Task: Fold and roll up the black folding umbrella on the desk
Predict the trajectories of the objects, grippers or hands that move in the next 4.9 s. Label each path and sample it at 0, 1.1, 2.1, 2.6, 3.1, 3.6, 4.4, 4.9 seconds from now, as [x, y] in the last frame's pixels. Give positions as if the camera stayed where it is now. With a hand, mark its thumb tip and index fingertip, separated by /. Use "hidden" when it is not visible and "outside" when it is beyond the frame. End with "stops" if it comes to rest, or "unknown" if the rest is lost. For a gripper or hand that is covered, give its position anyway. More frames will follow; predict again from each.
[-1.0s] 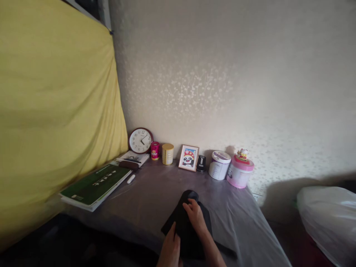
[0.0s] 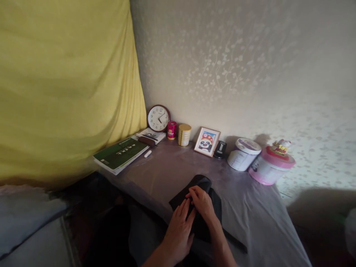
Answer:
black folding umbrella: [195, 204] [197, 198] [198, 193] [199, 196] [204, 204] [203, 207] [197, 206] [200, 197]
left hand: [187, 234]/[197, 206] [183, 236]/[191, 203] [177, 219]/[187, 196] [189, 214]/[190, 193] [183, 234]/[187, 200] [183, 236]/[186, 203] [182, 232]/[182, 207] [185, 216]/[194, 204]
right hand: [191, 189]/[188, 192] [206, 175]/[202, 173] unknown

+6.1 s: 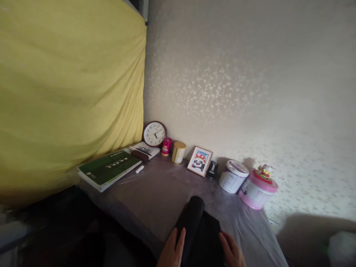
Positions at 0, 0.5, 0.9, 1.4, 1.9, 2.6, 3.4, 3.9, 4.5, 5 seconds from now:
black folding umbrella: [195, 230] [195, 230] [191, 228] [187, 230] [190, 228] [190, 232] [194, 232] [193, 233] [187, 230] [185, 232]
left hand: [171, 251]/[183, 230] [170, 256]/[183, 230] [171, 252]/[182, 230] [171, 264]/[180, 231] outside/[183, 240] outside/[181, 231] outside/[179, 229] stops
right hand: [221, 235]/[219, 233] [214, 237]/[215, 236] [196, 212]/[196, 207] [187, 210]/[187, 206] [182, 216]/[176, 218] [187, 204]/[181, 206] [220, 228]/[217, 227] [210, 225]/[210, 226] [190, 208]/[191, 205] [185, 210]/[182, 214]

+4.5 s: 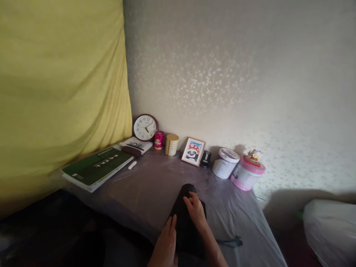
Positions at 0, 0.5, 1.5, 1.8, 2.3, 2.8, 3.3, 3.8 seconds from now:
right hand: [186, 197]/[187, 194] [181, 199]/[178, 203] [181, 195]/[175, 197] [186, 187]/[181, 186] [210, 207]/[209, 205] [202, 211]/[202, 208] [186, 198]/[187, 195] [179, 201]/[176, 202]

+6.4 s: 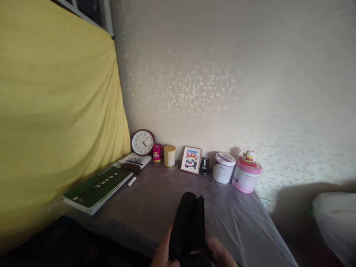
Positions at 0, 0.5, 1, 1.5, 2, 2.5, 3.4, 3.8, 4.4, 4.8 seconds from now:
black folding umbrella: [187, 225] [191, 228] [189, 227] [187, 233] [184, 227] [182, 225] [185, 224] [185, 224] [188, 226] [188, 226]
left hand: [168, 262]/[176, 222] [170, 264]/[173, 224] [170, 266]/[174, 224] [172, 266]/[174, 224] [172, 260]/[174, 223] [172, 260]/[171, 232] outside/[173, 228] stops
right hand: [192, 247]/[189, 226] [210, 217]/[207, 217] [195, 210]/[194, 206] [181, 210]/[179, 206] [181, 232]/[174, 213] [170, 248]/[170, 222] [176, 216]/[170, 217] [187, 194]/[184, 192] [210, 222]/[210, 220] [209, 222]/[211, 219]

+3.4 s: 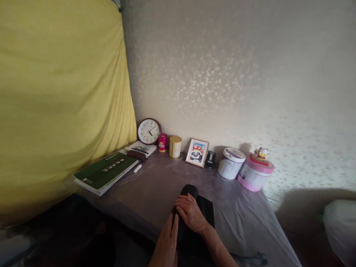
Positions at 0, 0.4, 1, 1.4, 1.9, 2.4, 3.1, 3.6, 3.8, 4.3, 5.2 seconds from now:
left hand: [172, 253]/[176, 218] [172, 250]/[177, 216] [173, 253]/[175, 216] [173, 251]/[175, 215] [171, 253]/[174, 216] [170, 247]/[174, 217] [171, 244]/[180, 217] [168, 237]/[180, 217] [167, 243]/[178, 216] [170, 246]/[176, 214] [170, 248]/[174, 215]
right hand: [179, 207]/[173, 207] [192, 186]/[189, 184] [213, 216]/[214, 213] [212, 216]/[214, 213] [202, 207]/[201, 208] [182, 199]/[185, 192] [179, 203]/[174, 202] [184, 191]/[179, 190] [187, 185]/[183, 183] [216, 204]/[212, 204] [187, 202]/[187, 196]

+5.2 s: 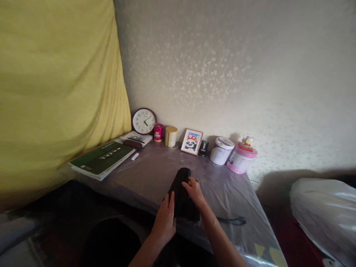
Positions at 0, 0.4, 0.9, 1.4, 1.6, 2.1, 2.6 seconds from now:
right hand: [183, 182]/[183, 178] [174, 185]/[174, 180] [175, 188]/[171, 187] [180, 175]/[176, 173] [186, 172]/[184, 168] [196, 185]/[196, 180] [184, 182]/[186, 177]

